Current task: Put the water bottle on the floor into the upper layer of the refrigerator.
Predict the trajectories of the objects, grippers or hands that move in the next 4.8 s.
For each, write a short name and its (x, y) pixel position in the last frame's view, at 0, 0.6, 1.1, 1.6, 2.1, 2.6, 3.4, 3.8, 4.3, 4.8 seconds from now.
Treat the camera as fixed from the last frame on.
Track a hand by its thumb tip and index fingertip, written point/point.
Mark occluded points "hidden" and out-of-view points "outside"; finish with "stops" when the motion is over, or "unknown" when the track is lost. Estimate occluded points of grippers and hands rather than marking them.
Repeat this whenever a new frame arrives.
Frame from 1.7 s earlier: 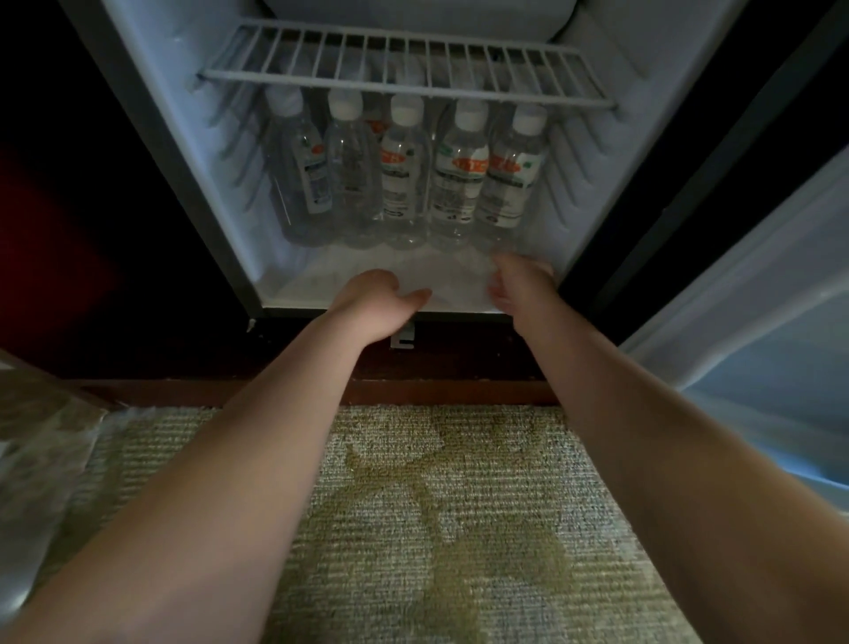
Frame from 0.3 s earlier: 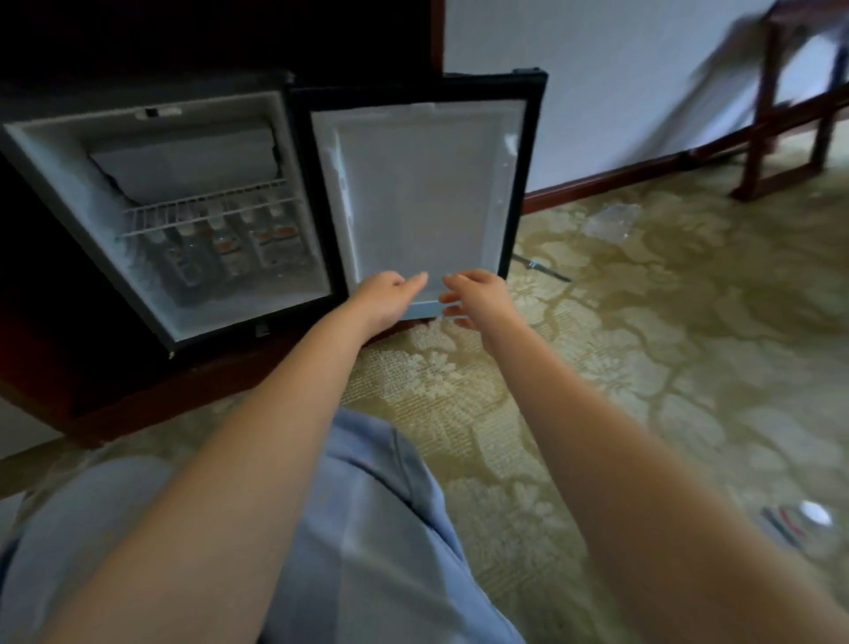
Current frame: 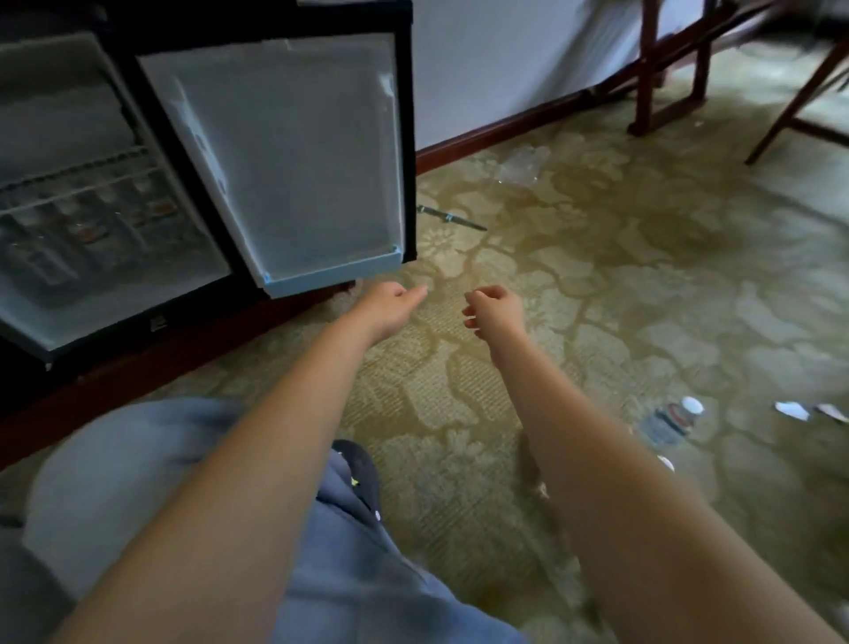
clear water bottle with white cap: hidden (663, 491) (640, 484) (637, 419) (557, 404) (565, 445) (564, 442) (516, 364) (221, 210) outside
clear water bottle with white cap: hidden (621, 535) (621, 535) (621, 535) (626, 533) (632, 530) (609, 506) (560, 400) (348, 220) (42, 175)
left hand: (427, 283)/(411, 309) (557, 408)/(534, 419) (588, 435)/(566, 438) (595, 434)/(565, 395) (573, 441)/(530, 395) (586, 489)/(548, 431) (577, 482)/(537, 422) (546, 391)/(477, 329) (271, 194)/(225, 201) outside
right hand: (470, 295)/(467, 297) (623, 430)/(630, 421) (641, 463)/(656, 457) (643, 385)/(655, 384) (589, 327)/(578, 334) (641, 482)/(680, 487) (598, 490)/(632, 491) (554, 370)/(583, 362) (327, 168)/(368, 159) outside/(72, 107)

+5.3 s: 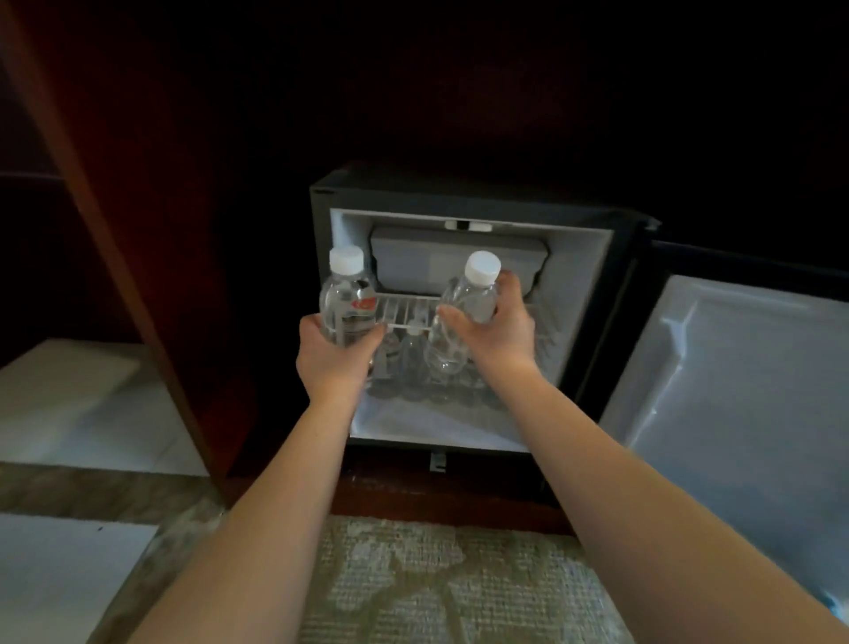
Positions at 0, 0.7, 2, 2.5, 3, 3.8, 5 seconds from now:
clear water bottle with white cap: (350, 320) (314, 311) (308, 326) (345, 331) (424, 289) (428, 263) (424, 266)
clear water bottle with white cap: (460, 316) (387, 263) stops
left hand: (380, 323)/(339, 322) (343, 314)/(308, 311) (335, 328)/(304, 328) (371, 319)/(344, 322) (373, 307)/(312, 297) (376, 317)/(315, 294) (394, 333)/(360, 322)
right hand: (443, 303)/(484, 271) (371, 250)/(397, 228) (385, 290)/(403, 270) (354, 389)/(357, 346) (407, 331)/(419, 317) (404, 300)/(435, 277) (438, 340)/(442, 346)

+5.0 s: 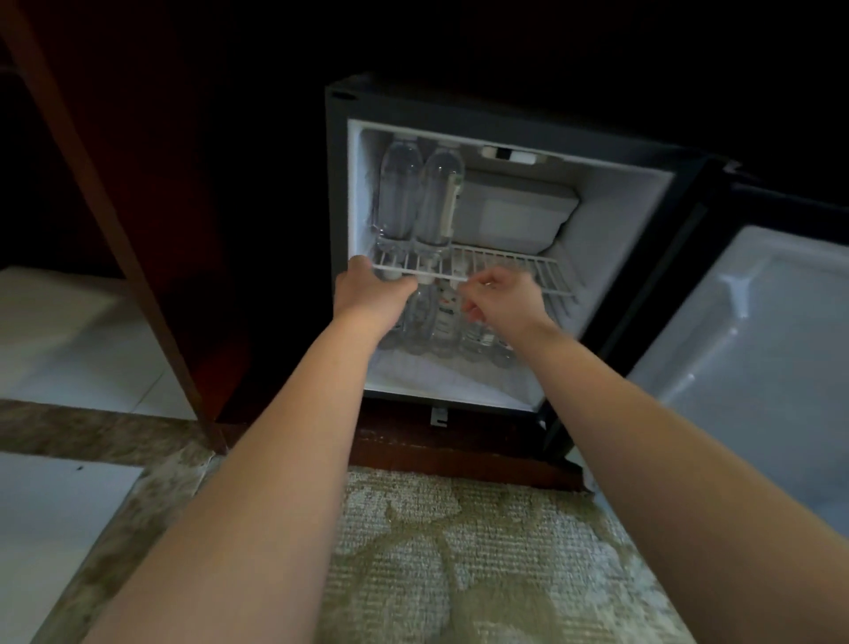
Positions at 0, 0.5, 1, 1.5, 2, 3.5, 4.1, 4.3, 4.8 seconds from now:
left hand: (414, 273)/(372, 260) (572, 359)/(555, 367) outside outside outside outside unknown
right hand: (459, 285)/(462, 292) (660, 343)/(662, 349) outside outside outside outside outside outside unknown

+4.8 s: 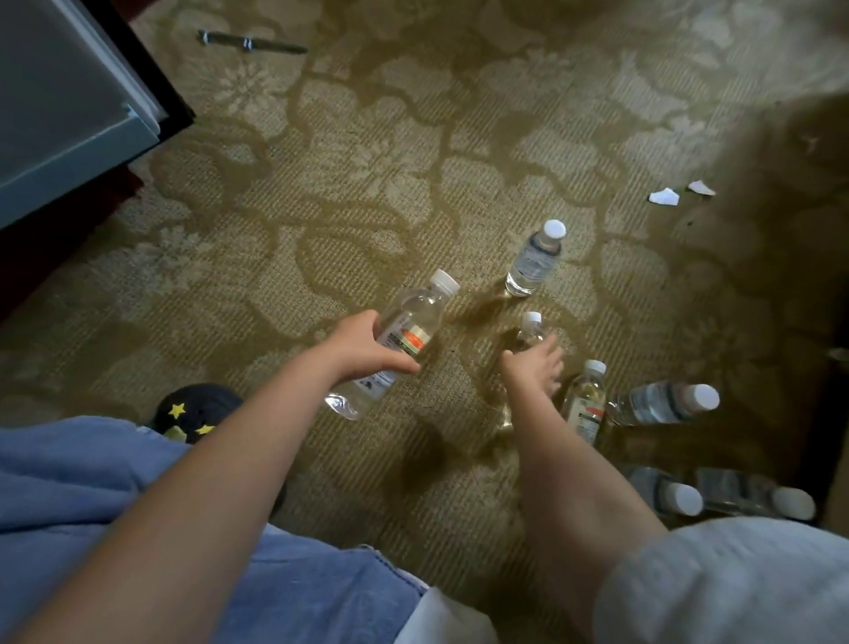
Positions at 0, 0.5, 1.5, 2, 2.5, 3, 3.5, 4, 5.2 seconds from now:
clear water bottle with orange-marked label: (391, 347) (382, 342) outside hidden hidden hidden outside outside outside
clear water bottle with orange-marked label: (528, 361) (518, 361) (122, 200) hidden hidden outside outside outside outside
left hand: (422, 366)/(397, 337) (411, 361)/(384, 332) outside unknown
right hand: (507, 353)/(557, 339) (509, 381)/(548, 344) (92, 121)/(224, 122) unknown

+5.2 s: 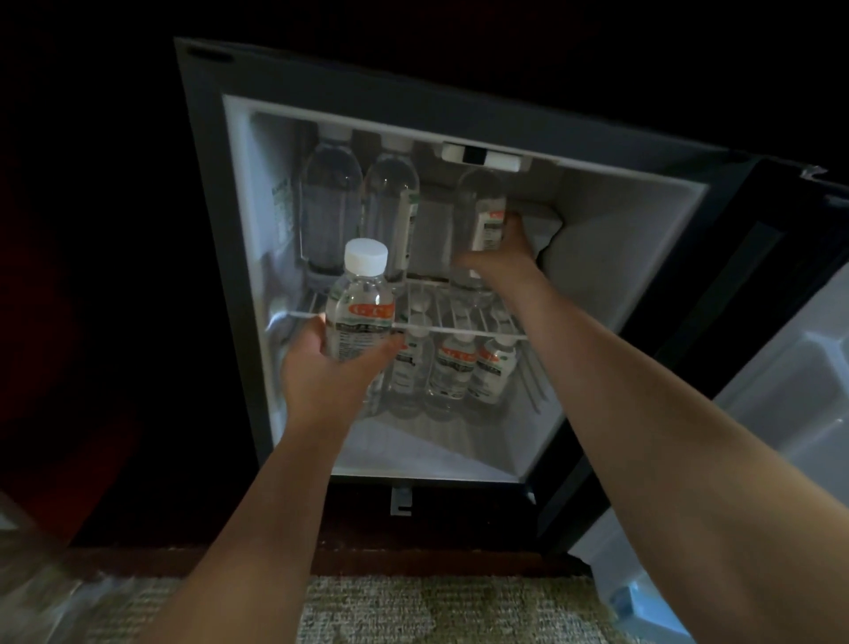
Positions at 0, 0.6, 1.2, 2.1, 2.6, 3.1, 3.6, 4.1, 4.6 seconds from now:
clear water bottle with orange-marked label: (359, 327) (346, 333) (347, 337) (536, 260) (508, 233) (500, 233) (501, 229) (514, 240) (514, 240)
clear water bottle with orange-marked label: (480, 223) (441, 221) stops
left hand: (399, 334)/(365, 319) (387, 336)/(355, 323) (384, 329)/(358, 319) (447, 328)/(406, 296) (447, 341)/(400, 293) (448, 347)/(394, 300) (444, 340)/(406, 299) (513, 399)/(496, 408) outside/(666, 624)
right hand: (446, 257)/(493, 219) (407, 251)/(451, 216) (440, 339)/(445, 314) (496, 306)/(504, 287) (455, 292)/(492, 258) (453, 289)/(498, 255) (446, 285)/(496, 261) (546, 360)/(549, 359) outside

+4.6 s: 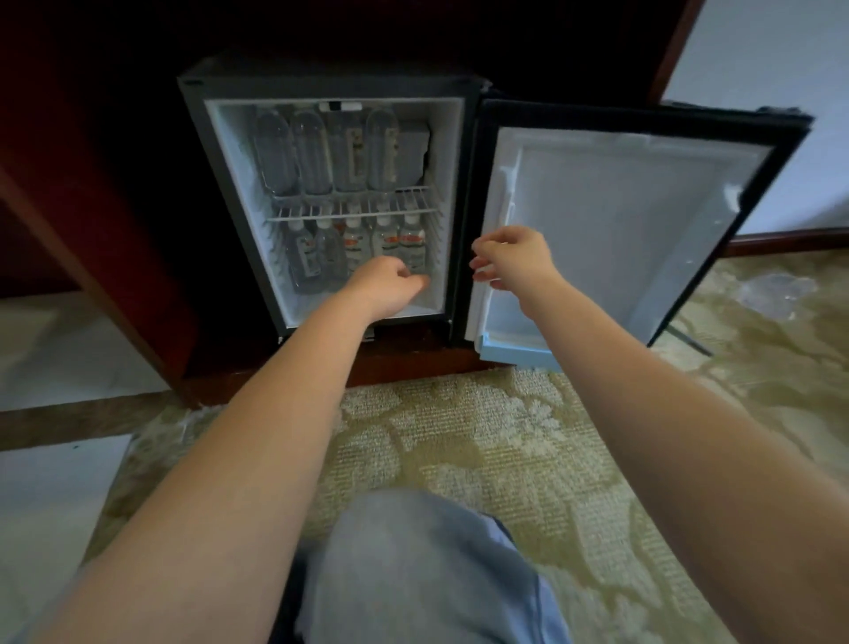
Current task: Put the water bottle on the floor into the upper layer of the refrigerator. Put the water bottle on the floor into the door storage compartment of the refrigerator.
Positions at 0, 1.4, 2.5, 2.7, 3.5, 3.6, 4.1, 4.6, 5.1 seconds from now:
clear water bottle with orange-marked label: hidden outside outside outside outside outside outside outside (657, 399)
clear water bottle with pale label: hidden outside outside outside outside outside outside outside (725, 431)
left hand: (429, 271)/(415, 277) outside outside outside outside outside outside outside/(829, 559) (704, 387)/(644, 326)
right hand: (479, 246)/(476, 248) outside outside outside outside outside outside outside (756, 383)/(750, 370)

